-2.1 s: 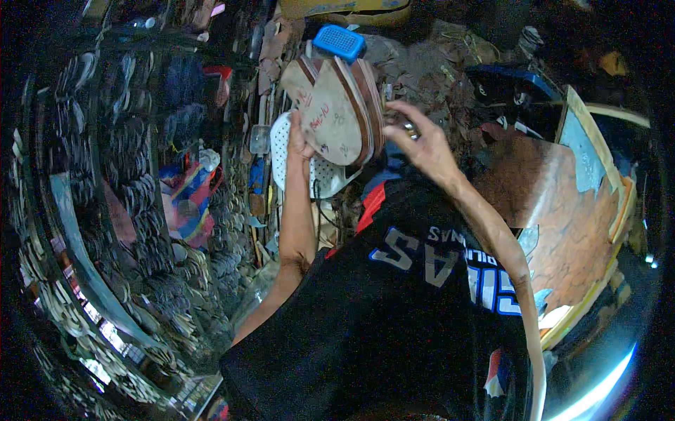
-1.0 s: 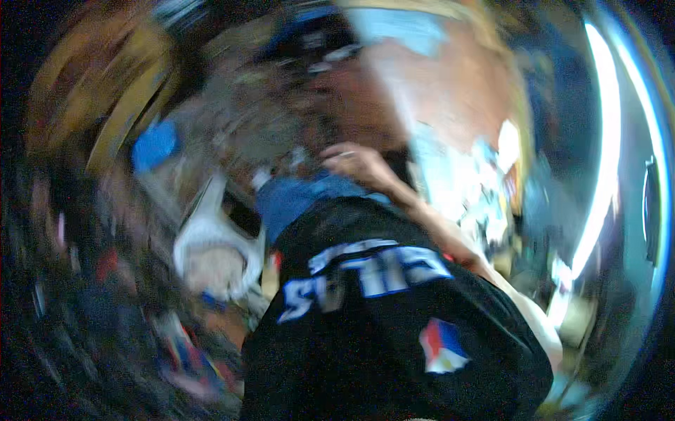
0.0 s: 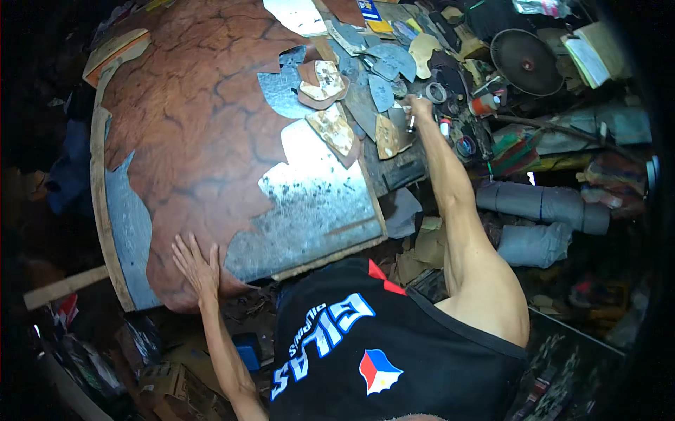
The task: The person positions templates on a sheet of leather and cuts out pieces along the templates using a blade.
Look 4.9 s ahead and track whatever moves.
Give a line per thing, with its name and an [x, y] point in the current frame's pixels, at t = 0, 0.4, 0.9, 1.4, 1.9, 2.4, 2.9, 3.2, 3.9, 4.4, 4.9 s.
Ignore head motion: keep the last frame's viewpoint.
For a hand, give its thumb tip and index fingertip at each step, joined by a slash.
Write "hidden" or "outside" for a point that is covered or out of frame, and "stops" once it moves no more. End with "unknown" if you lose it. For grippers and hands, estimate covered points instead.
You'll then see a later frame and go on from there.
metal-handled cutting blade: [410, 119] [415, 110] [419, 101] [435, 96] [436, 92] hidden hidden hidden hidden hidden hidden
cream and blue-gray curved template: [390, 60] [390, 60] [395, 60] [426, 54] [418, 54] [386, 68] [384, 64] [384, 62] [385, 67] [388, 67] [391, 66]
left hand: [212, 247]/[189, 234] [211, 255]/[188, 241] [208, 258]/[184, 244] stops
right hand: [407, 95]/[405, 99] [418, 75]/[426, 78] [415, 78]/[418, 84] [440, 77]/[442, 80] [434, 70]/[433, 70] [409, 96]/[409, 91] [363, 85]/[380, 72] [367, 80]/[378, 75] [382, 93]/[405, 79] [392, 92]/[407, 82] [358, 70]/[374, 72]

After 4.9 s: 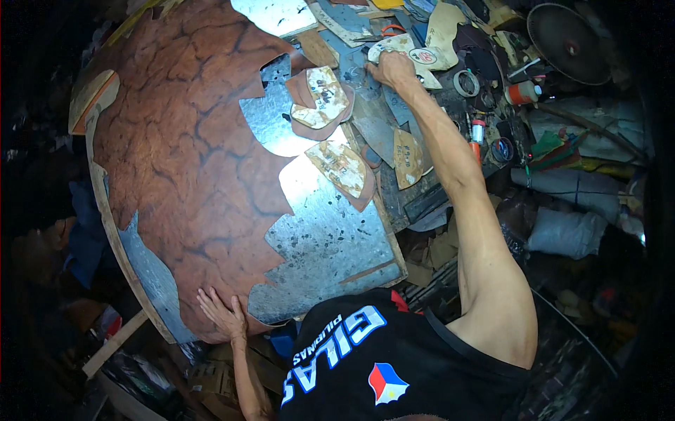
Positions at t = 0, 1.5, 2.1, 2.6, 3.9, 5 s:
mushroom-shaped metal template: hidden [469, 114] [281, 113] [237, 234] [226, 263] [213, 263]
metal-handled cutting blade: hidden [570, 224] [407, 217] [303, 274] [281, 293] [169, 236]
large brown leather sheet: [179, 153] [179, 153] [179, 153] [228, 233] [207, 181] [227, 214]
left hand: [233, 296]/[209, 287] [262, 296]/[238, 274] [216, 333]/[208, 329] [225, 338]/[228, 335] [223, 293]/[196, 274] [214, 299]/[192, 283]
right hand: [364, 65]/[386, 62] [596, 207]/[607, 161] [405, 178]/[393, 139] [274, 251]/[278, 250] [259, 283]/[267, 284] [180, 244]/[183, 240]

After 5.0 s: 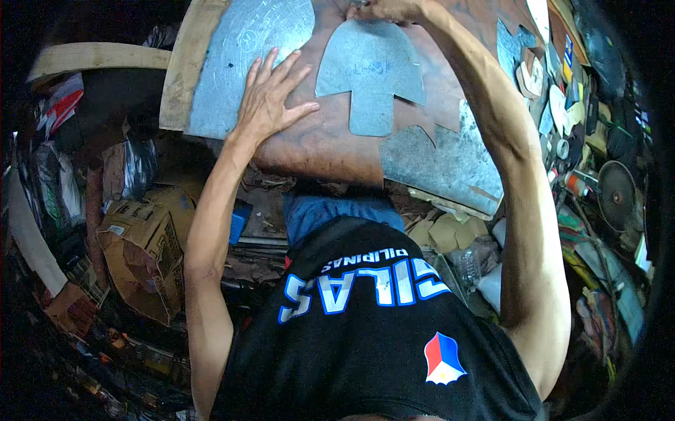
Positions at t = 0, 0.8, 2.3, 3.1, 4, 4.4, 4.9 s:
mushroom-shaped metal template: [370, 72] [372, 72] [368, 81] [375, 85] [387, 79] [340, 76] [340, 76]
metal-handled cutting blade: [359, 5] hidden hidden hidden [455, 107] [332, 63] [330, 58]
left hand: [316, 106]/[306, 68] [316, 114]/[317, 92] [316, 117]/[314, 95] [312, 115]/[311, 95] [339, 84]/[336, 71] [395, 81]/[374, 77] [404, 99]/[393, 93]
right hand: [367, 22]/[360, 23] [420, 97]/[420, 74] [428, 101]/[419, 84] [427, 100]/[418, 82] [454, 113]/[454, 96] [326, 72]/[334, 58] [315, 66]/[332, 52]

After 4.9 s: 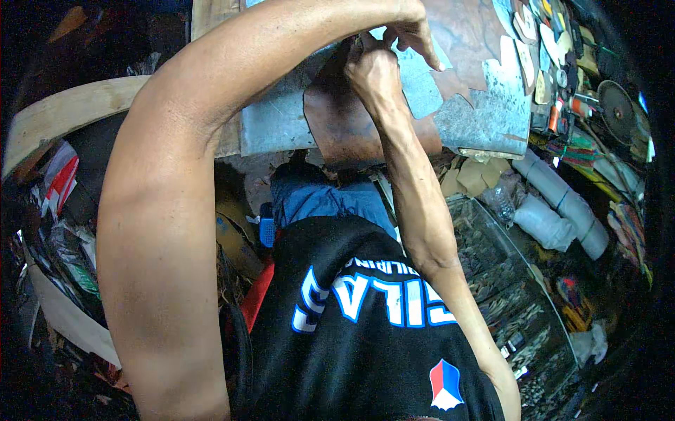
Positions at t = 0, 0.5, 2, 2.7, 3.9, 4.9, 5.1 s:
metal-handled cutting blade: [359, 44] hidden [377, 106] [383, 115] hidden [408, 95] [405, 91]
left hand: [443, 71]/[421, 64] [422, 35]/[427, 60] [367, 49]/[368, 44] [367, 52]/[369, 44] [353, 84]/[364, 44] [376, 78]/[371, 40] [375, 76]/[372, 43]
right hand: [348, 55]/[357, 38] [360, 50]/[365, 48] [386, 110]/[382, 101] [389, 125]/[387, 112] [418, 68]/[399, 69] [409, 101]/[406, 84] [409, 98]/[404, 83]

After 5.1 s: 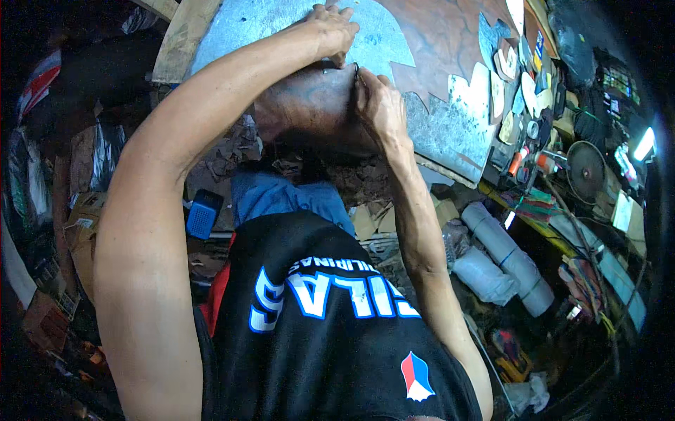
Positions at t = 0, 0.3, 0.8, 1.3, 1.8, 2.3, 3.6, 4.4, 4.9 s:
metal-handled cutting blade: [361, 80] [361, 89] [368, 109] [374, 113] [377, 107] [386, 102] [390, 137] [355, 153] [385, 15]
left hand: [337, 64]/[346, 36] [333, 61]/[342, 34] [333, 57]/[339, 32] [333, 62]/[342, 30] [330, 63]/[346, 23] [360, 92]/[347, 31] [368, 93]/[353, 32] [367, 81]/[354, 28] [355, 72]/[347, 38]
right hand: [362, 86]/[363, 73] [363, 97]/[363, 86] [367, 113]/[368, 101] [376, 119]/[372, 104] [385, 115]/[374, 99] [402, 106]/[382, 97] [385, 140]/[395, 119] [344, 165]/[343, 152] [387, 21]/[375, 9]

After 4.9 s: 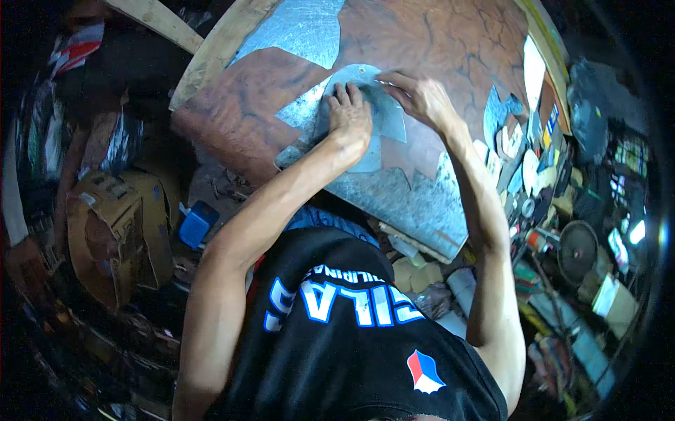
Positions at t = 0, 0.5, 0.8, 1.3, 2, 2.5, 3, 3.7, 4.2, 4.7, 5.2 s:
metal-handled cutting blade: [390, 85] [352, 66] [353, 64] [355, 62] [361, 61] [369, 63] [381, 67] [391, 76] [395, 84] [402, 103] [408, 146]
right hand: [391, 92]/[382, 78] [357, 69]/[346, 63] [355, 67]/[342, 61] [359, 65]/[345, 60] [367, 61]/[354, 57] [378, 63]/[367, 58] [388, 68]/[377, 61] [396, 78]/[391, 70] [403, 89]/[398, 81] [408, 107]/[406, 101] [410, 150]/[412, 145]

